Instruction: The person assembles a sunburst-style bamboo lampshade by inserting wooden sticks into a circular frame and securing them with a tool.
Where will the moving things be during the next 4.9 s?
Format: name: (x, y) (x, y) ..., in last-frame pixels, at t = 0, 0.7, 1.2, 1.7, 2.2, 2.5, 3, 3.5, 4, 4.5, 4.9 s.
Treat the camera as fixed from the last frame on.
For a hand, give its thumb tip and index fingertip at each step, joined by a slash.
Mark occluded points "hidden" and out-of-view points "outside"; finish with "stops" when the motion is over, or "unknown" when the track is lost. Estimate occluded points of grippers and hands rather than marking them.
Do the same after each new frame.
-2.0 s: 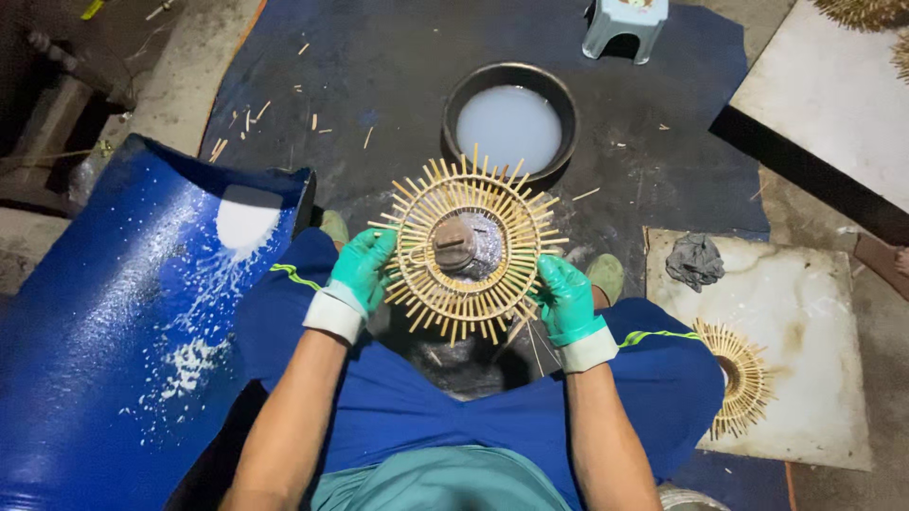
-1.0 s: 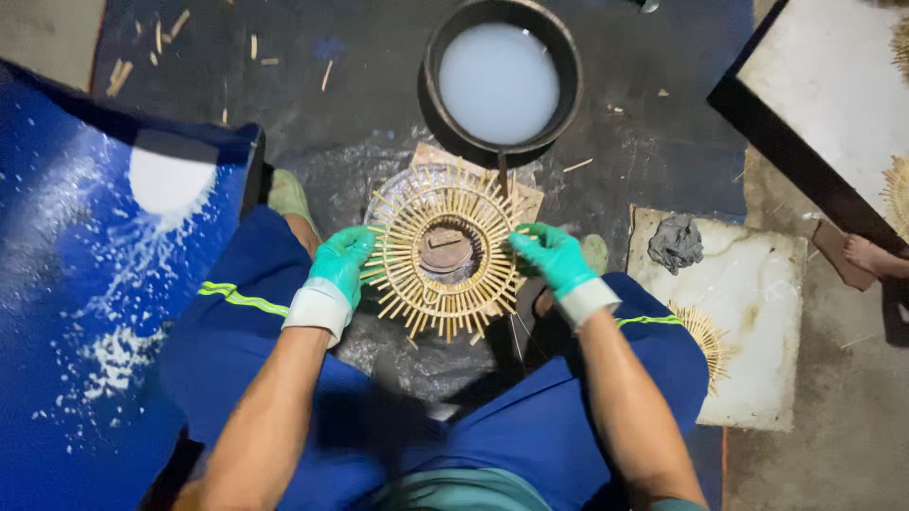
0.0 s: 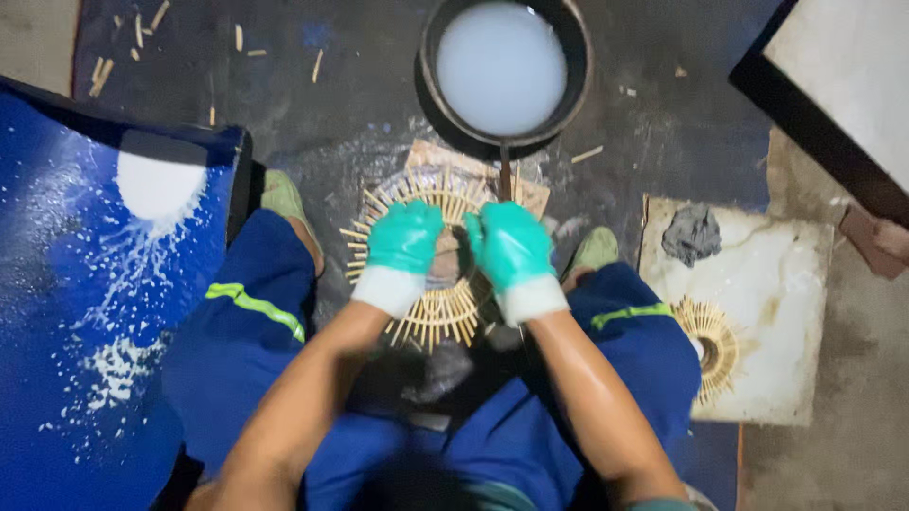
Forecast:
sunburst bamboo lampshade frame: (443, 258) (438, 255) (431, 237) (441, 245) (444, 248) (433, 242) (437, 238) (444, 238) (435, 241) (441, 246) (447, 238)
left hand: (433, 226)/(432, 221) (426, 226)/(431, 219) (429, 256)/(424, 253) (325, 219)/(325, 207) (416, 228)/(438, 199) (404, 240)/(426, 204) (393, 225)/(403, 204) (400, 232)/(393, 197) (400, 257)/(414, 210) (409, 252)/(419, 207) (353, 249)/(323, 217)
right hand: (470, 221)/(487, 225) (448, 241)/(448, 236) (452, 263)/(457, 258) (545, 186)/(550, 191) (467, 238)/(479, 244) (444, 217)/(466, 227) (467, 214)/(466, 206) (515, 220)/(540, 227) (455, 216)/(473, 225) (455, 206)/(475, 215) (514, 224)/(530, 226)

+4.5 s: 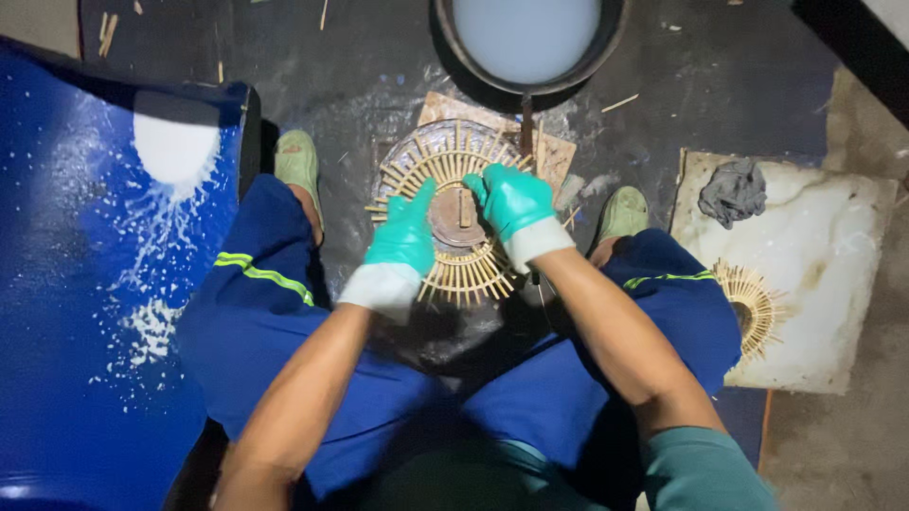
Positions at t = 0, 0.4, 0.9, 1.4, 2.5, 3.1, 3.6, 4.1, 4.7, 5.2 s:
sunburst bamboo lampshade frame: (456, 219) (462, 210) (458, 205) (462, 200) (464, 196) (461, 201) (462, 174) (340, 195) (319, 163) (333, 166)
long flat dark metal blade: (527, 139) (527, 139) (527, 139) (527, 139) (527, 139) (527, 139) (546, 212) (518, 199) (531, 193) (565, 214)
left hand: (422, 225)/(432, 176) (364, 221)/(332, 188) (390, 231)/(366, 202) (401, 223)/(378, 187) (406, 198)/(366, 164) (471, 221)/(470, 180) (442, 231)/(427, 195) (238, 246)/(258, 220) (261, 237)/(255, 224) (298, 250)/(287, 217)
right hand: (471, 175)/(493, 184) (535, 196)/(553, 196) (518, 184)/(541, 191) (525, 188)/(570, 160) (513, 197)/(537, 189) (515, 198)/(536, 191) (585, 149)/(562, 163) (533, 208)/(546, 198) (536, 233)/(545, 219) (568, 224)/(555, 237)

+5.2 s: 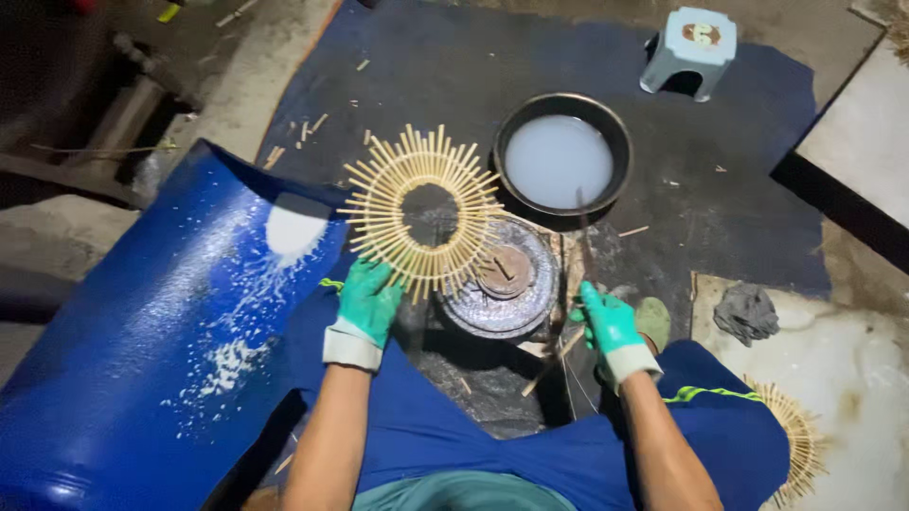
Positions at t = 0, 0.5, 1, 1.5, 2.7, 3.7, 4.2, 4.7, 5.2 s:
sunburst bamboo lampshade frame: (426, 213) (476, 227) (536, 258) (505, 212) (508, 243) (502, 274) stops
long flat dark metal blade: (587, 291) (607, 291) (622, 309) (615, 433) (617, 289) (570, 233) stops
left hand: (390, 268)/(388, 245) (421, 282)/(421, 251) (459, 287)/(474, 260) (452, 254)/(448, 226) (449, 288)/(471, 265) (454, 293)/(437, 278) (460, 283)/(438, 248) (510, 271)/(519, 247) (474, 292)/(467, 263)
right hand: (586, 289)/(577, 303) (596, 299)/(580, 280) (606, 292)/(605, 288) (603, 358)/(591, 318) (607, 277)/(624, 258) (548, 275)/(569, 265) (552, 275)/(571, 268) (550, 275)/(573, 270) (591, 258)/(601, 270)

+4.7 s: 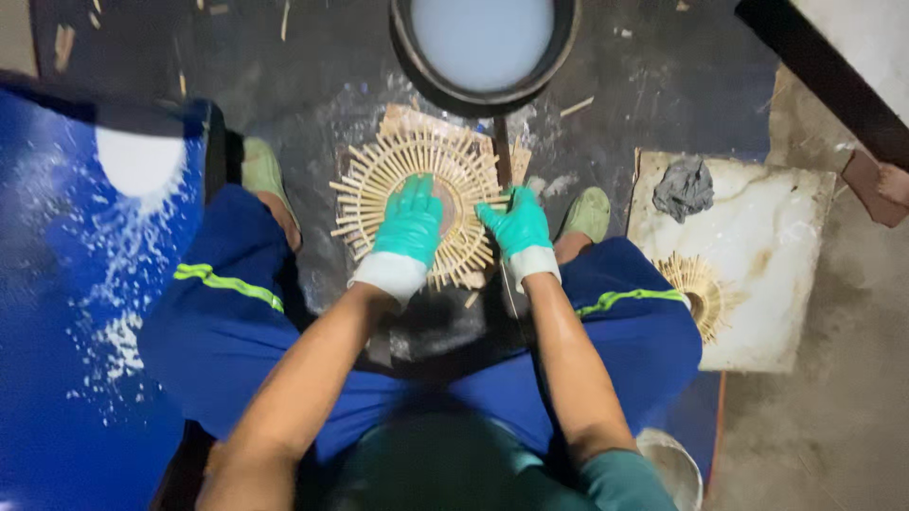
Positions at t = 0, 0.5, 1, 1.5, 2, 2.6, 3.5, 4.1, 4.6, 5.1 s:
sunburst bamboo lampshade frame: (422, 209) (424, 214) (408, 217) (413, 226) (409, 223) (409, 215) (403, 215) (397, 215) (394, 206) (398, 202)
long flat dark metal blade: (503, 163) (503, 163) (503, 163) (503, 163) (522, 217) (564, 226) (545, 209) (639, 182) (498, 332) (489, 303)
round metal turntable with wooden hub: (438, 212) (423, 217) (414, 217) (424, 224) (414, 225) (409, 212) stops
left hand: (430, 218)/(436, 185) (391, 244)/(375, 210) (411, 232)/(393, 179) (417, 251)/(401, 199) (417, 255)/(401, 217) (414, 255)/(403, 214) (403, 245)/(397, 205) (393, 246)/(410, 210) (401, 218)/(396, 181) (410, 221)/(405, 174)
right hand: (479, 208)/(505, 194) (525, 194)/(536, 202) (422, 183)/(447, 192) (484, 193)/(491, 193) (494, 244)/(511, 233) (534, 225)/(536, 219) (534, 216)/(551, 222) (648, 167)/(656, 133) (498, 291)/(495, 256) (483, 274)/(475, 251)

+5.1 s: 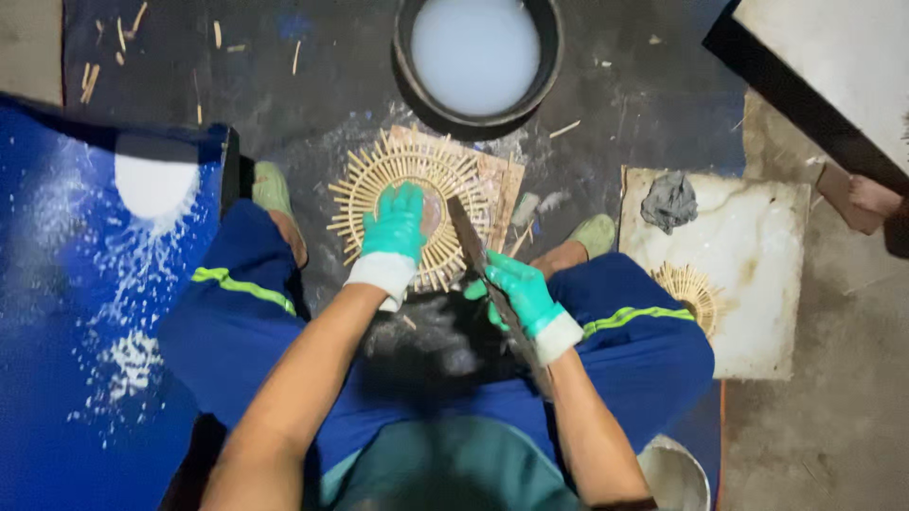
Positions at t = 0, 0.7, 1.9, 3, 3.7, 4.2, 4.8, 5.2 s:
sunburst bamboo lampshade frame: (411, 213) (416, 215) (425, 226) (422, 226) (421, 226) (418, 226) (410, 233) (409, 230)
long flat dark metal blade: (500, 298) (521, 317) (512, 318) (529, 333) (505, 321) (523, 338) (520, 339) (509, 325)
round metal turntable with wooden hub: (422, 213) (426, 214) (434, 224) (433, 226) (429, 227) (427, 226) (420, 233) (419, 228)
left hand: (422, 230)/(417, 187) (414, 237)/(422, 194) (437, 251)/(417, 205) (431, 248)/(424, 196) (432, 247)/(426, 201) (425, 255)/(425, 204) (421, 252)/(425, 215) (425, 249)/(415, 206)
right hand: (493, 274)/(484, 256) (519, 286)/(501, 273) (507, 276)/(496, 263) (534, 298)/(519, 282) (502, 290)/(492, 272) (528, 301)/(510, 291) (522, 309)/(506, 294) (511, 297)/(496, 286)

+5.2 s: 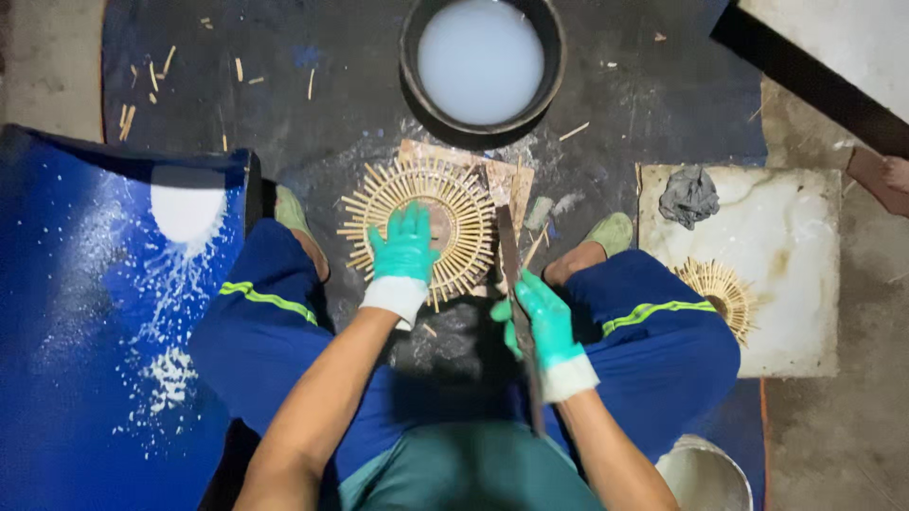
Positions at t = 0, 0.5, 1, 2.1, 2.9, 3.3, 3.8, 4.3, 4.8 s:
sunburst bamboo lampshade frame: (420, 230) (419, 223) (413, 222) (420, 214) (426, 211) (428, 208) (438, 202) (433, 222) (433, 225)
long flat dark metal blade: (521, 318) (521, 321) (528, 324) (523, 313) (534, 310) (510, 291) (530, 303) (542, 332) (518, 308)
round metal turntable with wooden hub: (429, 227) (427, 222) (425, 220) (430, 214) (434, 209) (437, 206) (445, 201) (444, 221) (445, 223)
left hand: (436, 248)/(425, 206) (431, 244)/(423, 208) (425, 247)/(426, 207) (427, 239)/(427, 196) (435, 245)/(434, 201) (441, 225)/(427, 190) (437, 236)/(438, 194) (430, 240)/(449, 201) (449, 246)/(438, 207)
right hand: (522, 289)/(507, 280) (522, 287)/(508, 275) (519, 289)/(505, 281) (515, 283)/(507, 284) (532, 280)/(521, 265) (510, 263)/(507, 245) (531, 271)/(524, 258) (536, 294)/(519, 283) (519, 273)/(513, 258)

